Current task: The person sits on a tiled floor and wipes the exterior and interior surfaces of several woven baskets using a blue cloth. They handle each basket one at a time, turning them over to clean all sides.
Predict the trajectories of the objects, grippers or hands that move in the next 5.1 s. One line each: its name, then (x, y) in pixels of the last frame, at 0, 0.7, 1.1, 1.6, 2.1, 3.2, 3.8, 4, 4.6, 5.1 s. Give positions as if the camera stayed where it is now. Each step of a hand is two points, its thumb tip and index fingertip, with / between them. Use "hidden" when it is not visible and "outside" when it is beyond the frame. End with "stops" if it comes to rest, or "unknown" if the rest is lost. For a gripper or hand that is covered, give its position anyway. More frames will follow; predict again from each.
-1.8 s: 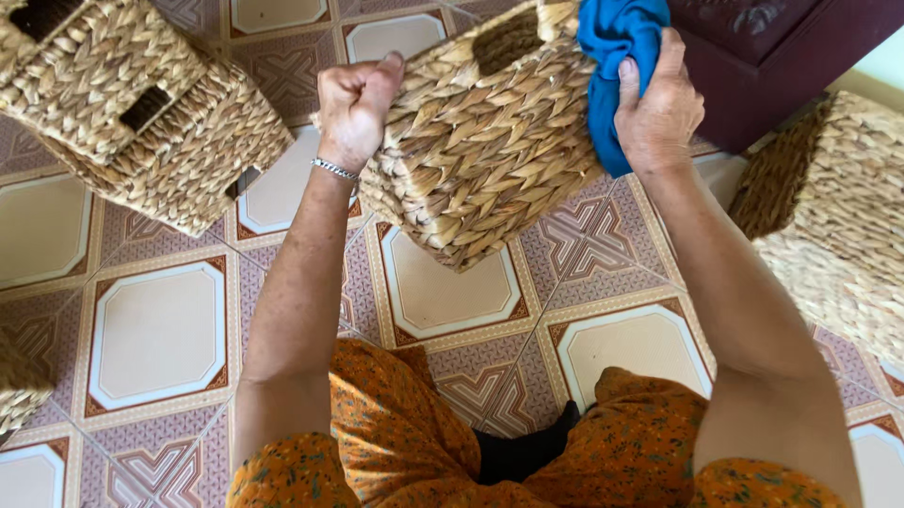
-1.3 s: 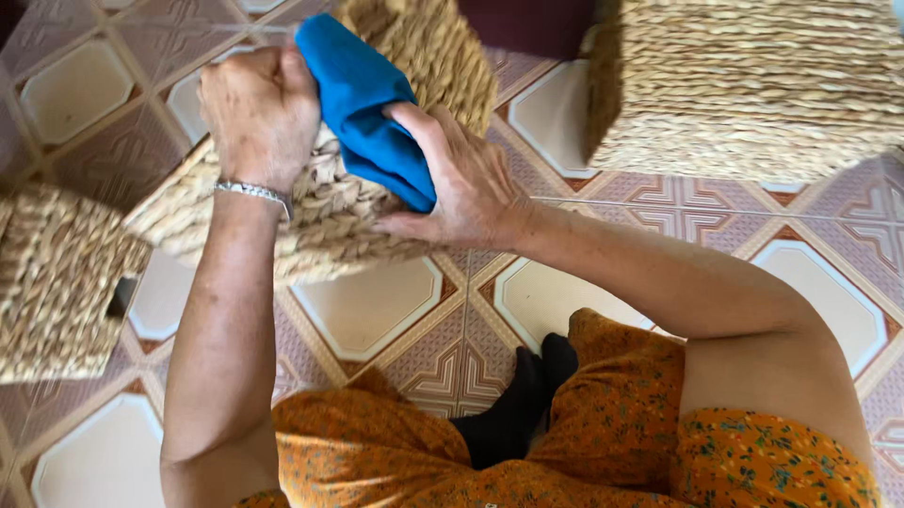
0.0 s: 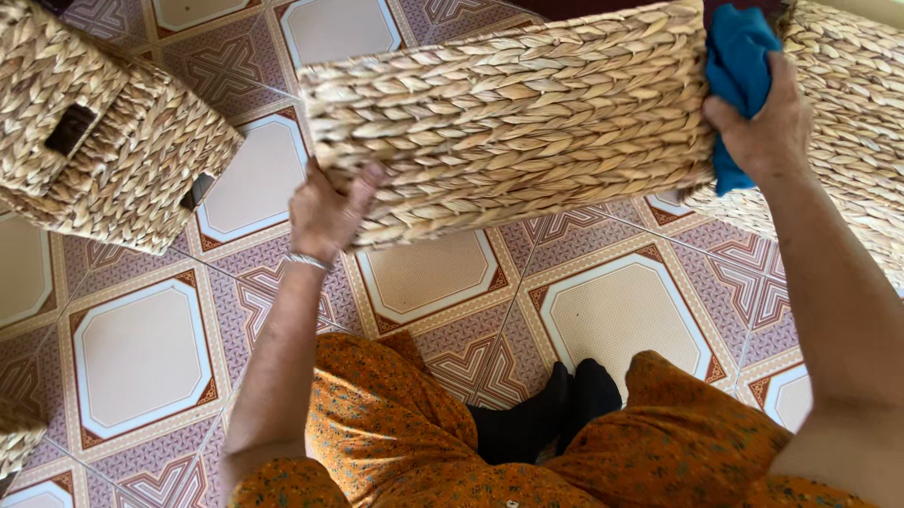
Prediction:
woven rectangular basket: (508, 124) (512, 121) (481, 125) (522, 125) (482, 121) (454, 160) (489, 121) (482, 122) stops
blue cloth: (740, 82) (368, 159) (621, 34) (361, 178) (604, 48) (348, 202) (615, 91) (473, 114) (618, 52) (345, 147)
left hand: (381, 178)/(317, 170) (344, 175)/(314, 152) (345, 174)/(303, 144) (330, 182)/(324, 160) (326, 168)/(294, 140) (340, 147)/(309, 124) (346, 161)/(311, 138) (328, 170)/(311, 154) (330, 174)/(293, 144) (318, 182)/(298, 157)
right hand: (713, 108)/(778, 50) (380, 225)/(372, 185) (602, 72)/(611, 34) (387, 256)/(360, 214) (599, 90)/(610, 58) (377, 251)/(356, 221) (613, 130)/(632, 104) (481, 163)/(469, 137) (598, 84)/(618, 46) (370, 214)/(345, 170)

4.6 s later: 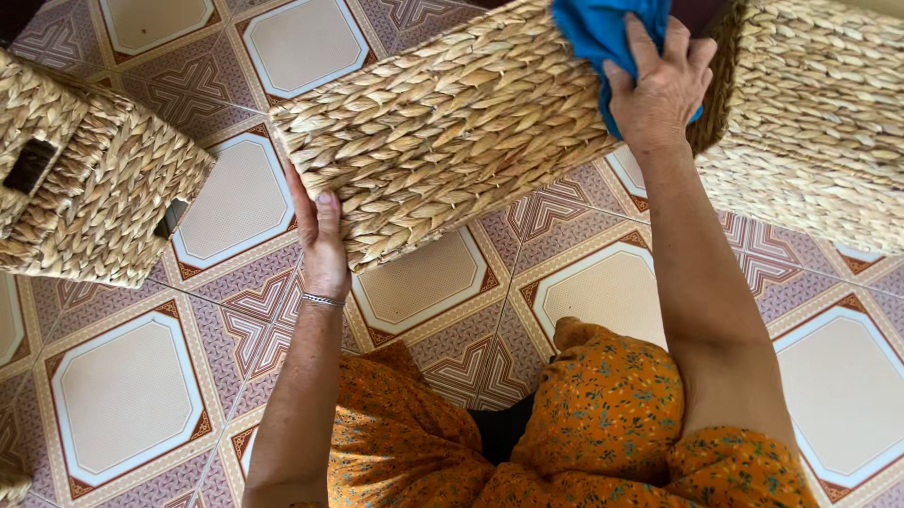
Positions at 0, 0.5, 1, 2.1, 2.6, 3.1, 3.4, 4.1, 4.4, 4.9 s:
woven rectangular basket: (473, 120) (472, 116) (449, 133) (453, 125) (454, 127) (458, 122) (455, 124) (458, 119) (453, 123) (464, 123)
blue cloth: (610, 35) (332, 167) (596, 45) (395, 144) (577, 75) (332, 187) (440, 125) (321, 178) (448, 97) (650, 44)
left hand: (321, 194)/(280, 166) (310, 201)/(287, 177) (315, 201)/(276, 171) (286, 161)/(267, 140) (292, 158)/(268, 137) (300, 165)/(273, 133) (292, 154)/(270, 134) (297, 165)/(301, 149) (286, 150)/(264, 132) (322, 238)/(323, 209)
right hand: (592, 71)/(610, 29) (366, 232)/(334, 191) (557, 54)/(581, 18) (416, 199)/(404, 180) (597, 108)/(589, 75) (363, 231)/(323, 226) (476, 155)/(462, 125) (342, 248)/(310, 236) (480, 147)/(477, 110) (658, 67)/(674, 41)

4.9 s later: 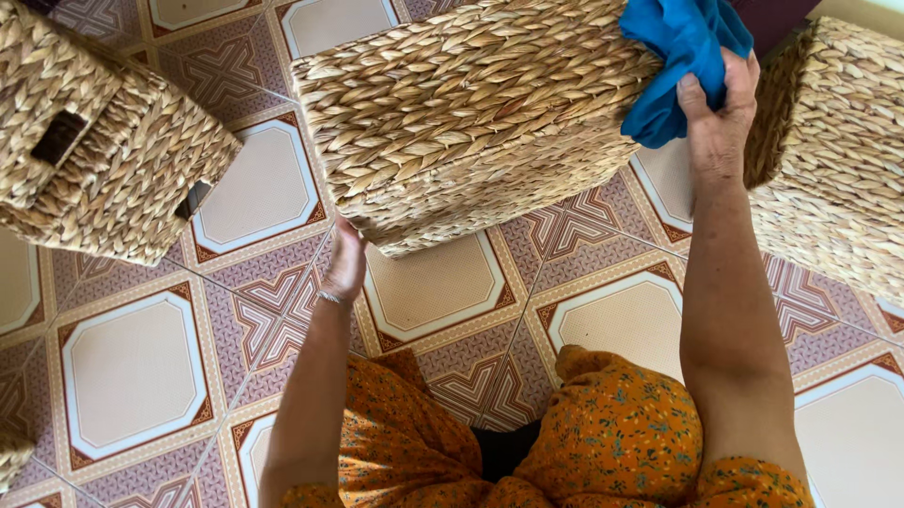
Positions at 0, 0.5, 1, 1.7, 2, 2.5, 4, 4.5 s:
woven rectangular basket: (494, 116) (517, 167) (518, 159) (536, 162) (512, 163) (535, 182) (527, 149) (532, 153)
blue cloth: (681, 56) (697, 53) (651, 70) (427, 187) (594, 144) (434, 224) (622, 79) (438, 208)
left hand: (346, 213)/(346, 188) (357, 186)/(326, 200) (376, 171)/(349, 170) (402, 233)/(381, 211) (395, 225)/(361, 202) (381, 225)/(366, 202) (406, 228)/(373, 203) (373, 233)/(345, 206)
right hand: (687, 80)/(704, 56) (723, 15)/(739, 17) (688, 56)/(693, 50) (417, 224)/(411, 194) (583, 154)/(600, 111) (430, 271)/(423, 240) (617, 77)/(621, 38) (447, 223)/(438, 183)

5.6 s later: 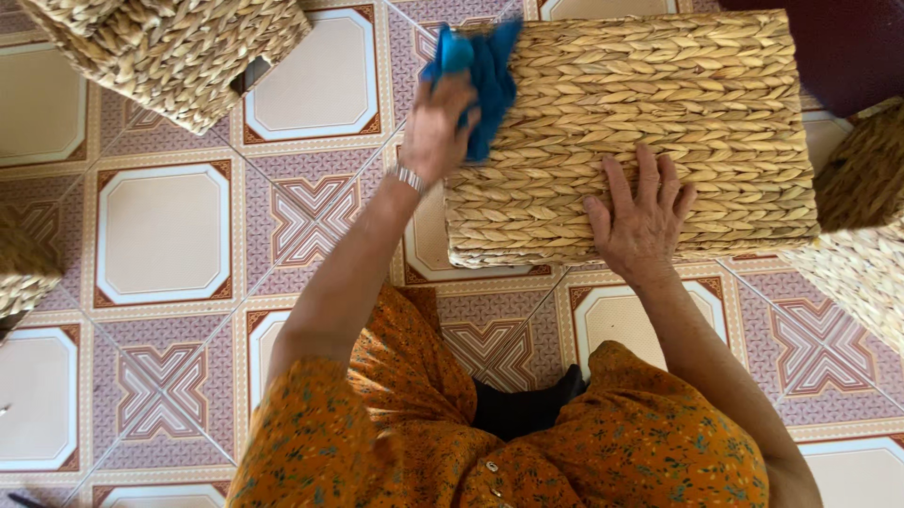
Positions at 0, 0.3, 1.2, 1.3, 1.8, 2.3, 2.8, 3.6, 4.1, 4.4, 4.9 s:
woven rectangular basket: (629, 138) (623, 138) (603, 127) (597, 127) (580, 127) (588, 117) (581, 116) (615, 142) (615, 142) (630, 121) (620, 111)
blue cloth: (475, 82) (481, 219) (423, 121) (439, 211) (450, 91) (455, 213) (433, 61) (519, 86) (626, 129) (581, 126) (748, 77)
left hand: (472, 117)/(472, 99) (487, 287)/(483, 248) (429, 140)/(428, 126) (431, 225)/(440, 209) (437, 64)/(444, 50) (466, 242)/(471, 212) (438, 23)/(434, 32) (586, 74)/(569, 76) (612, 109)/(611, 76) (503, 117)/(495, 65) (488, 129)/(458, 61)
right hand: (590, 199)/(609, 161) (592, 199)/(610, 159) (594, 194)/(613, 154) (594, 197)/(613, 158) (602, 204)/(618, 162) (598, 192)/(616, 153) (590, 198)/(608, 155) (700, 156)/(666, 129) (777, 147)/(784, 92) (505, 202)/(537, 116) (726, 94)/(760, 58)

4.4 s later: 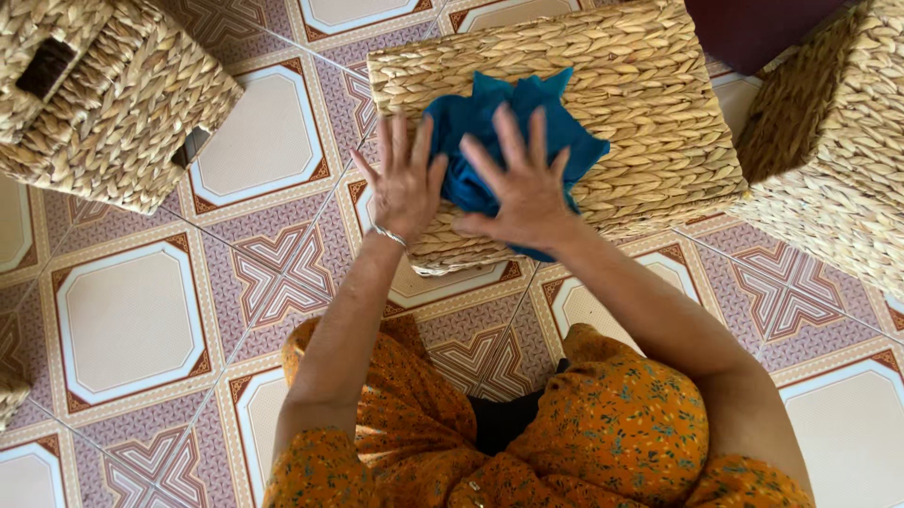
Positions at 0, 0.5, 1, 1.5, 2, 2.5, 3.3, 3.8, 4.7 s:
woven rectangular basket: (554, 134) (545, 127) (542, 135) (533, 132) (529, 141) (520, 143) (534, 153) (524, 154) (534, 151)
blue cloth: (511, 148) (653, 71) (450, 103) (664, 117) (567, 175) (468, 199) (521, 189) (687, 165) (670, 67)
left hand: (444, 156)/(426, 114) (435, 169)/(393, 118) (424, 175)/(362, 127) (420, 166)/(353, 121) (418, 158)/(361, 137) (409, 167)/(380, 126) (409, 171)/(389, 138) (393, 203)/(353, 186) (389, 155)/(330, 141)
right hand: (464, 230)/(471, 148) (638, 89)/(657, 54) (456, 147)/(451, 111) (648, 133)/(660, 118) (583, 203)/(584, 182) (491, 247)/(478, 232) (526, 246)/(510, 228) (701, 197)/(713, 165) (662, 63)/(689, 20)

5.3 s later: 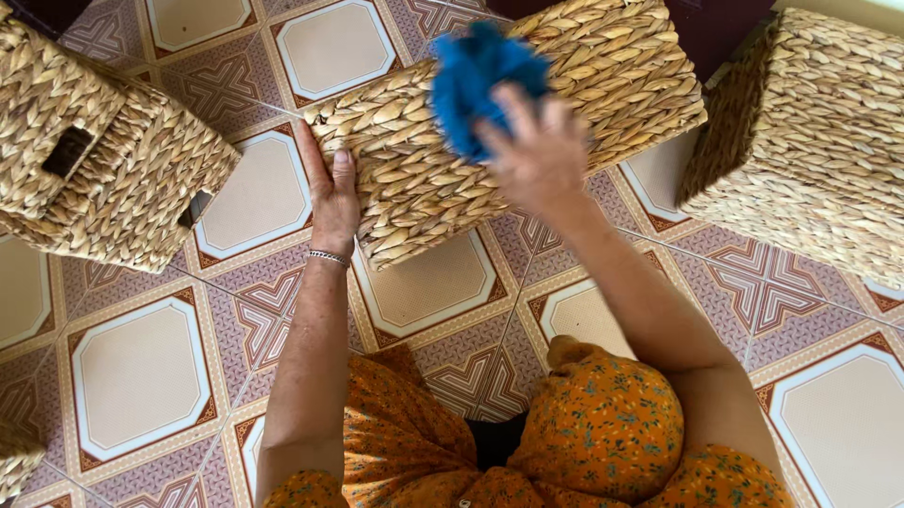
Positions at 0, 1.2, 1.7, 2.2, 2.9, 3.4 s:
woven rectangular basket: (501, 127) (491, 132) (485, 128) stops
blue cloth: (483, 85) (636, 54) (420, 142) (594, 60) (529, 84) (407, 159)
left hand: (341, 152)/(294, 120) (341, 149)/(301, 117) (327, 144)/(293, 116) (419, 201)/(389, 141) (383, 208)/(391, 145) (390, 207)/(355, 135)
right hand: (498, 150)/(489, 126) (619, 83)/(627, 49) (451, 170)/(426, 164) (618, 89)/(607, 52) (578, 94)/(557, 85) (404, 214)/(390, 195)

